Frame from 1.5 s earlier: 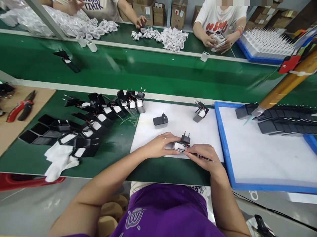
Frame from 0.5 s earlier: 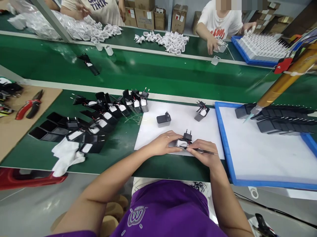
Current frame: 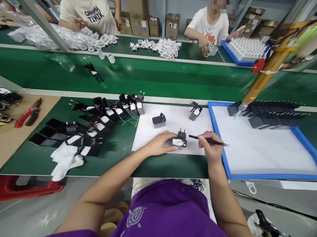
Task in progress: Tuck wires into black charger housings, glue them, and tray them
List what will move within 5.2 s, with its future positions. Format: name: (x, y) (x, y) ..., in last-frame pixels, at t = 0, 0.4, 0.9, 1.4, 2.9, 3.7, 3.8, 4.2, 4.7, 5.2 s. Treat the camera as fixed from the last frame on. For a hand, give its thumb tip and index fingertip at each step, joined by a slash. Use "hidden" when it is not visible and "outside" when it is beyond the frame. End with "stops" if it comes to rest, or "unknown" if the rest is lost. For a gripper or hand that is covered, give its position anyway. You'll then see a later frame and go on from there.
black charger housing: (177, 141) (183, 136) (184, 141) (183, 141) (177, 147) (159, 121) stops
black charger housing: (159, 121) (159, 121) (159, 121) (159, 121) (159, 121) (159, 121) (159, 121) (159, 121) (159, 121) (162, 128)
black tweezers: (208, 140) (208, 137) (207, 136) (208, 137) (192, 139) (188, 140) (187, 140) (178, 122) (171, 117) (171, 117)
left hand: (178, 149)/(179, 136) (188, 144)/(188, 135) (181, 144)/(189, 135) (188, 148)/(187, 140) (178, 150)/(179, 141) (157, 120)/(158, 114) (158, 119)/(160, 114) (159, 120)/(160, 115) (159, 119)/(160, 116) (163, 133)/(160, 114)
right hand: (197, 138)/(197, 142) (200, 133)/(200, 136) (199, 132)/(199, 135) (200, 132)/(199, 134) (184, 144)/(184, 137) (180, 144)/(178, 138) (181, 143)/(178, 138) (171, 125)/(168, 121) (163, 118)/(163, 116) (166, 116)/(164, 117)

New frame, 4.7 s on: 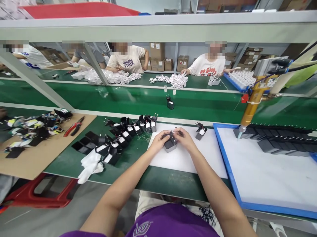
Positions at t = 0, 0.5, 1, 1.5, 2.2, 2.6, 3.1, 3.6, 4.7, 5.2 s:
black charger housing: (169, 139) (169, 137) (176, 134) stops
black charger housing: (171, 145) (172, 143) (178, 140) stops
black charger housing: (201, 133) (201, 133) (201, 133) (201, 133) (201, 133) (201, 133) (202, 128) (192, 151) (175, 163) (176, 164)
black charger housing: (170, 103) (170, 103) (170, 103) (190, 97) (161, 121) (158, 121) stops
black tweezers: (180, 134) (181, 134) (187, 132) (185, 129) (186, 131) (187, 130) (204, 126) (197, 145) (193, 169) (193, 170)
left hand: (170, 135)/(171, 132) (172, 148)/(171, 131) (176, 127)/(173, 117) (189, 106)/(181, 95) (158, 129)/(162, 113) (156, 127)/(159, 111) (191, 142)/(193, 138) (183, 169)/(181, 153) (178, 172)/(181, 159) (178, 171)/(181, 160)
right hand: (174, 135)/(173, 133) (176, 133)/(175, 133) (184, 126)/(180, 128) (183, 126)/(179, 127) (184, 128)/(180, 130) (186, 129)/(182, 127) (198, 133)/(202, 122) (189, 156)/(194, 142) (183, 171)/(183, 172) (183, 170)/(182, 172)

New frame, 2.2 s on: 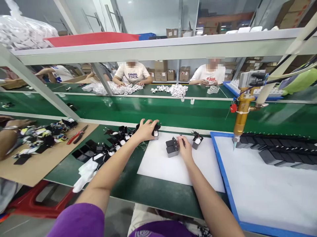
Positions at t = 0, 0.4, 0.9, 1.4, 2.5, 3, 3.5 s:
black charger housing: (197, 141) (197, 141) (198, 137) (186, 162) (170, 175) stops
black tweezers: (183, 140) (184, 139) (201, 135) (192, 155) (186, 182) stops
left hand: (156, 138)/(159, 122) (154, 136)/(157, 120) (184, 152)/(187, 149) (177, 181)/(176, 164) (172, 184)/(176, 170) stops
right hand: (180, 138)/(177, 139) (181, 138)/(178, 137) (195, 142)/(199, 131) (183, 167)/(189, 152) (176, 183)/(177, 185) (176, 182)/(176, 184) (176, 180)/(175, 182)

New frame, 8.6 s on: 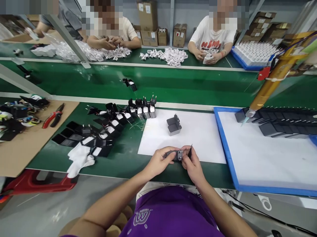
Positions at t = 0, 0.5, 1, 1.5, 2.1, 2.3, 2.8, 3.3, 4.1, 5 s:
black charger housing: (173, 122) (173, 122) (173, 122) (173, 122) (173, 122) (171, 122) (170, 123) (172, 129) (189, 143) (244, 124)
black charger housing: (174, 128) (174, 128) (174, 128) (174, 128) (174, 128) (172, 129) (172, 129) (179, 129) (195, 138) (252, 123)
black charger housing: (175, 155) (176, 146) (176, 147) (176, 145) (174, 137) (175, 137) (174, 137) (187, 129) (203, 133) (261, 123)
black tweezers: (190, 152) (190, 142) (188, 142) (195, 134) (191, 119) (192, 121) stops
left hand: (178, 153)/(180, 151) (176, 145)/(179, 140) (177, 146)/(179, 140) (176, 150)/(177, 139) (178, 143)/(174, 121) (177, 140)/(168, 113) (174, 138)/(168, 114) (167, 123)/(164, 116) (162, 116)/(160, 111) (167, 122)/(165, 114)
right hand: (183, 152)/(181, 150) (184, 145)/(180, 141) (183, 142)/(180, 142) (189, 134)/(188, 127) (193, 123)/(189, 115) (193, 124)/(188, 118) (175, 151)/(182, 135) (175, 138)/(193, 119) (188, 148)/(211, 120) (239, 127)/(271, 114)

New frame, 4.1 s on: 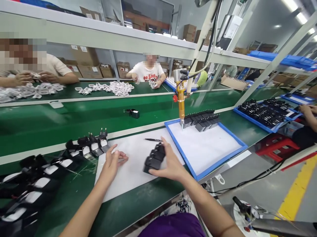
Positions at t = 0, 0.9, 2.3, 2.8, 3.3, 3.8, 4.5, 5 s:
black charger housing: (151, 165) (188, 131) hidden hidden hidden hidden hidden hidden
black charger housing: (156, 158) (192, 129) hidden hidden hidden hidden hidden hidden
black charger housing: (159, 151) (196, 127) hidden hidden hidden hidden hidden hidden
black charger housing: (133, 113) (133, 113) (154, 114) (128, 126) (121, 156) (126, 161) (139, 165) (139, 166)
gold glue dispenser: (181, 105) (181, 105) (181, 105) (181, 105) (181, 105) (179, 105) (147, 114) (146, 113)
left hand: (118, 149)/(117, 145) (126, 153)/(123, 146) (132, 162)/(127, 149) (128, 160)/(124, 148) (131, 158)/(120, 150) (128, 169)/(129, 155) (145, 171)/(140, 161) (146, 171)/(141, 161)
right hand: (151, 171)/(162, 137) (187, 135)/(198, 121) (154, 114)/(158, 110) (132, 128)/(134, 124) (132, 143)/(131, 134) (171, 112)/(177, 105) (135, 122)/(133, 128) (133, 123)/(136, 132)

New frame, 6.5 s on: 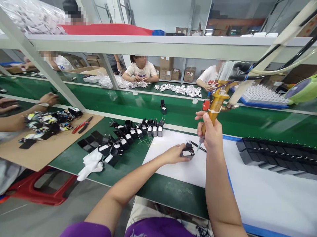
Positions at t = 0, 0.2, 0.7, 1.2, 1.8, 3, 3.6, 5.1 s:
black charger housing: (163, 107) (163, 107) (170, 103) (184, 121) (170, 154) (181, 164) (184, 162) (190, 165)
gold glue dispenser: (214, 111) (217, 111) (217, 111) (219, 111) (210, 113) (204, 115) (204, 115) (211, 113)
left hand: (190, 161)/(188, 150) (186, 135)/(182, 126) (175, 110)/(166, 101) (180, 128)/(181, 120) (169, 162)/(172, 150) (184, 170)/(180, 161) (184, 170)/(183, 159) (189, 164)/(184, 150)
right hand: (205, 113)/(198, 115) (205, 115)/(203, 114) (206, 114)/(204, 114) (205, 116)/(205, 115) (193, 120)/(194, 117) (188, 123)/(186, 126) (188, 123)/(185, 122) (198, 119)/(196, 119)

